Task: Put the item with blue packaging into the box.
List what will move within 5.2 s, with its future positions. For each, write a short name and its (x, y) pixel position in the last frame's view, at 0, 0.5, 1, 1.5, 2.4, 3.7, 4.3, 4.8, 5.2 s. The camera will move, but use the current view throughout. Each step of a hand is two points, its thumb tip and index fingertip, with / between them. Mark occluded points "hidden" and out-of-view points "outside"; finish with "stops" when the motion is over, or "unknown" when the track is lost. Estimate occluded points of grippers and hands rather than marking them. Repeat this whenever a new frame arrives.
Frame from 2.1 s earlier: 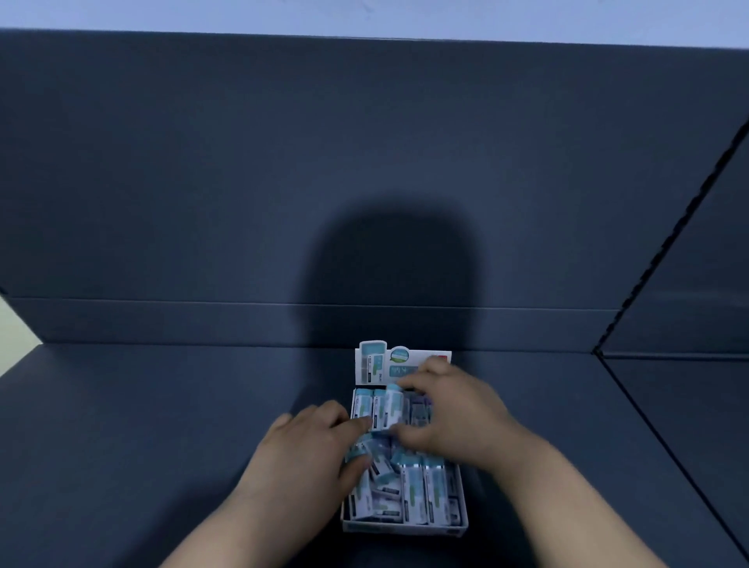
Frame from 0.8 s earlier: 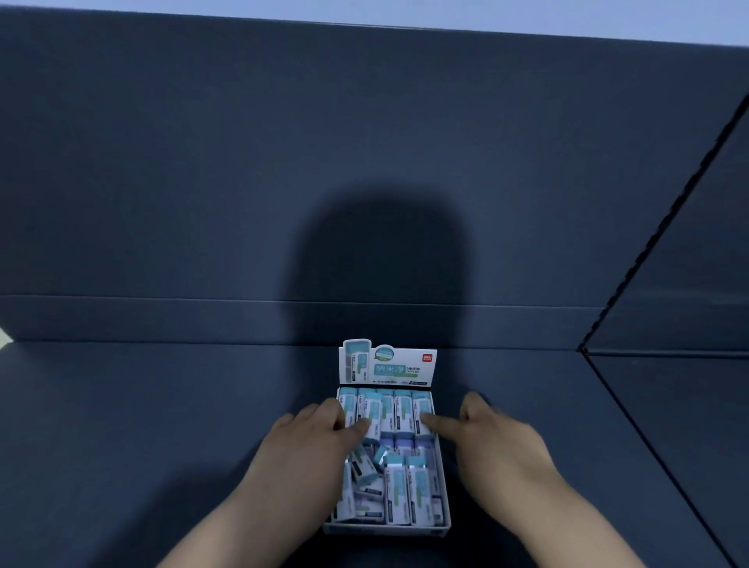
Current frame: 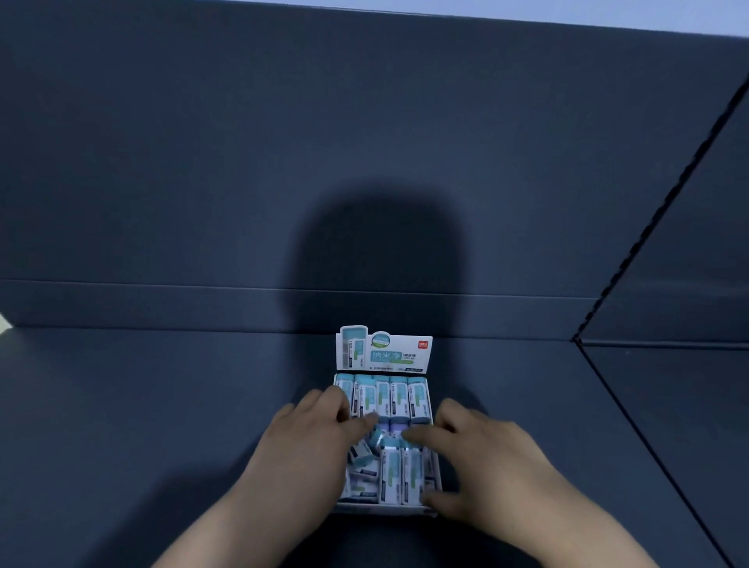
blue-and-white wrapped eraser: (412, 474) (419, 468) (426, 456) (417, 443) (424, 449) stops
blue-and-white wrapped eraser: (391, 473) (389, 462) (391, 458) (388, 458) (407, 445) (438, 426) (459, 427) (456, 432) (442, 436)
blue-and-white wrapped eraser: hidden hidden (384, 473) (384, 473) (384, 473) (396, 489) (406, 463) (402, 445) (402, 445)
left hand: (307, 511)/(366, 446) (356, 493)/(390, 465) (334, 513)/(375, 447) (319, 512)/(359, 448) (306, 520)/(347, 460) (345, 517)/(394, 503) (394, 499)/(390, 479) (368, 494)/(359, 450) (393, 443)/(344, 405)
right hand: (411, 482)/(389, 408) (390, 500)/(404, 406) (410, 487)/(421, 419) (403, 474)/(405, 399) (392, 480)/(391, 400) (426, 463)/(432, 387) (448, 460)/(455, 392) (446, 463)/(454, 397) (427, 469)/(439, 401)

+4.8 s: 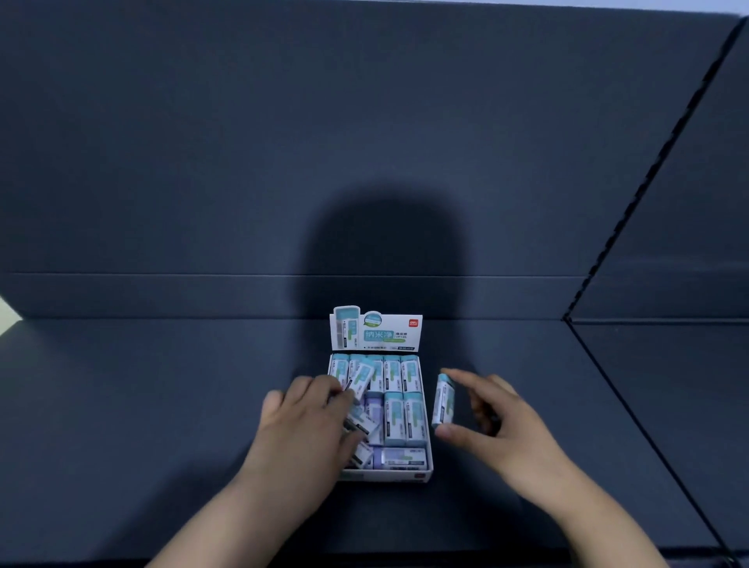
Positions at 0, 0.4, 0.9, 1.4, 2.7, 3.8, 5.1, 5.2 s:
blue-and-white wrapped eraser: (444, 401) (430, 404) (438, 406) (443, 405) (409, 394) hidden (405, 397) (406, 398)
blue-and-white wrapped eraser: (360, 379) (368, 381) (368, 381) (368, 381) (345, 383) (297, 398) (349, 413) (354, 417)
left hand: (362, 462)/(354, 422) (385, 414)/(339, 381) (384, 437)/(375, 379) (389, 425)/(383, 374) (358, 402)/(347, 339) (307, 419)/(307, 353) (368, 413)/(357, 352) (380, 410)/(361, 363)
right hand: (434, 429)/(441, 368) (415, 434)/(426, 372) (423, 437)/(435, 374) (430, 435)/(437, 372) (388, 410)/(396, 344) (319, 456)/(323, 387) (390, 404)/(413, 390) (387, 408)/(416, 392)

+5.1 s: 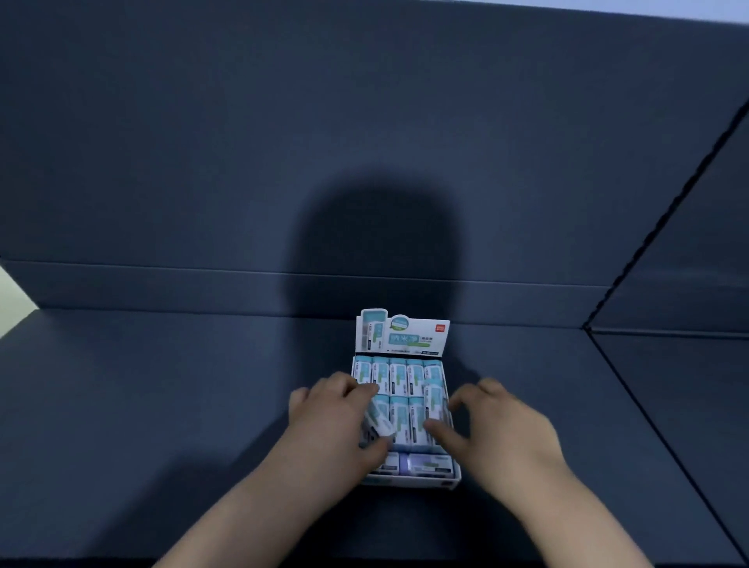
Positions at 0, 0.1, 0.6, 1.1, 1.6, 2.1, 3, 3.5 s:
blue-and-white wrapped eraser: (434, 404) (435, 405) (432, 403) (435, 447) (432, 462) (431, 464) (429, 449) (429, 449)
blue-and-white wrapped eraser: (378, 418) (383, 422) (377, 425) (375, 454) (379, 460) (377, 463) (376, 449) (376, 449)
left hand: (397, 419)/(386, 356) (410, 416)/(388, 368) (353, 484)/(358, 454) (375, 440)/(382, 415) (329, 529)/(341, 500) (361, 451)/(369, 443) (375, 432)/(370, 402) (376, 469)/(373, 415)
right hand: (420, 410)/(442, 396) (417, 415)/(443, 399) (429, 406)/(437, 400) (435, 446)/(430, 421) (438, 463)/(430, 433) (442, 464)/(437, 449) (424, 449)/(422, 402) (427, 486)/(423, 405)

